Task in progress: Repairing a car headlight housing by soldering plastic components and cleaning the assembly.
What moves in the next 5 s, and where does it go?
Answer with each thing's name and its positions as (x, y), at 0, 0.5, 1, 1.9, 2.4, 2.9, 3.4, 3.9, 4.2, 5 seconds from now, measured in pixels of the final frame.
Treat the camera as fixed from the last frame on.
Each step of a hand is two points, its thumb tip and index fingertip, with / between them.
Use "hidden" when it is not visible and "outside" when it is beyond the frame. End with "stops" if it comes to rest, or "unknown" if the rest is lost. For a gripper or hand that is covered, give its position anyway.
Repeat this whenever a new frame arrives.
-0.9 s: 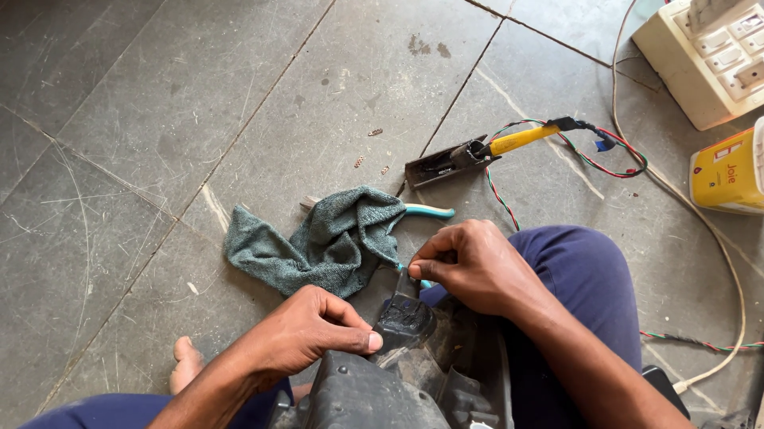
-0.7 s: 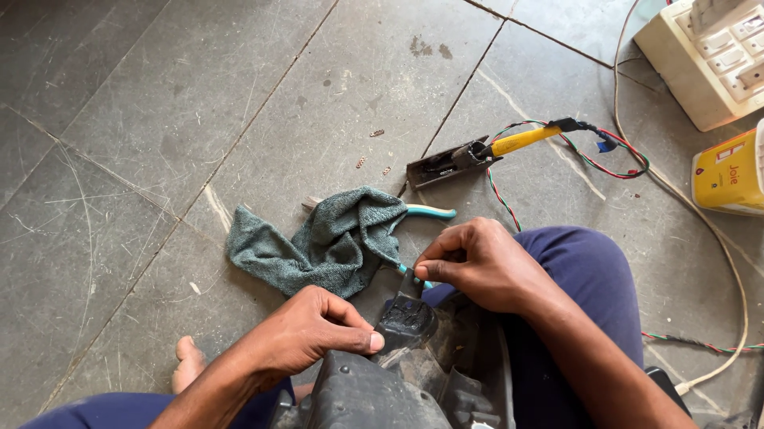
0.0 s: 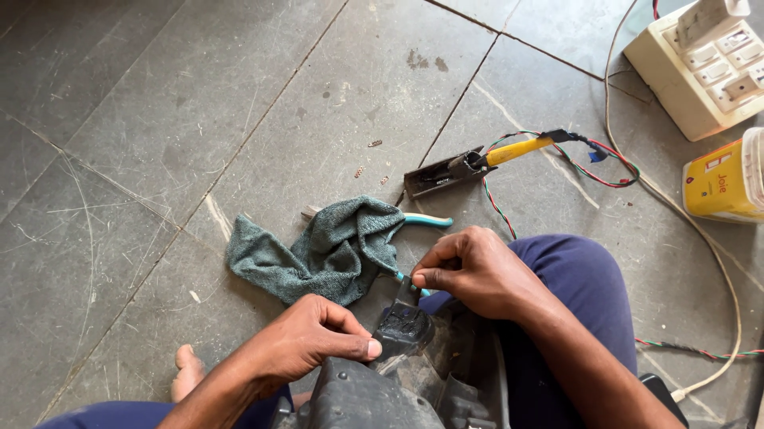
yellow soldering iron: (507, 153) (507, 153) (550, 142) (492, 285) (465, 257) (459, 250) (485, 281) (484, 281) (493, 283) (489, 374)
black plastic headlight housing: (406, 385) (412, 360) (404, 357) (400, 372) (396, 373) (398, 370) (396, 368) (399, 366) (407, 354) (413, 353)
left hand: (374, 350)/(369, 355) (366, 350)/(378, 333) (365, 350)/(367, 336) (354, 360)/(347, 363) (353, 366)/(345, 365) (353, 364)/(346, 364) (353, 363)/(344, 364) (355, 361)/(344, 362) stops
right hand: (418, 281)/(417, 277) (546, 184)/(559, 173) (570, 128)/(565, 144) (505, 260)/(494, 281) (471, 235)/(474, 257) (460, 227)/(473, 258) (498, 258)/(491, 275) (492, 257)/(493, 279) (501, 258)/(501, 285) (518, 351)/(521, 353)

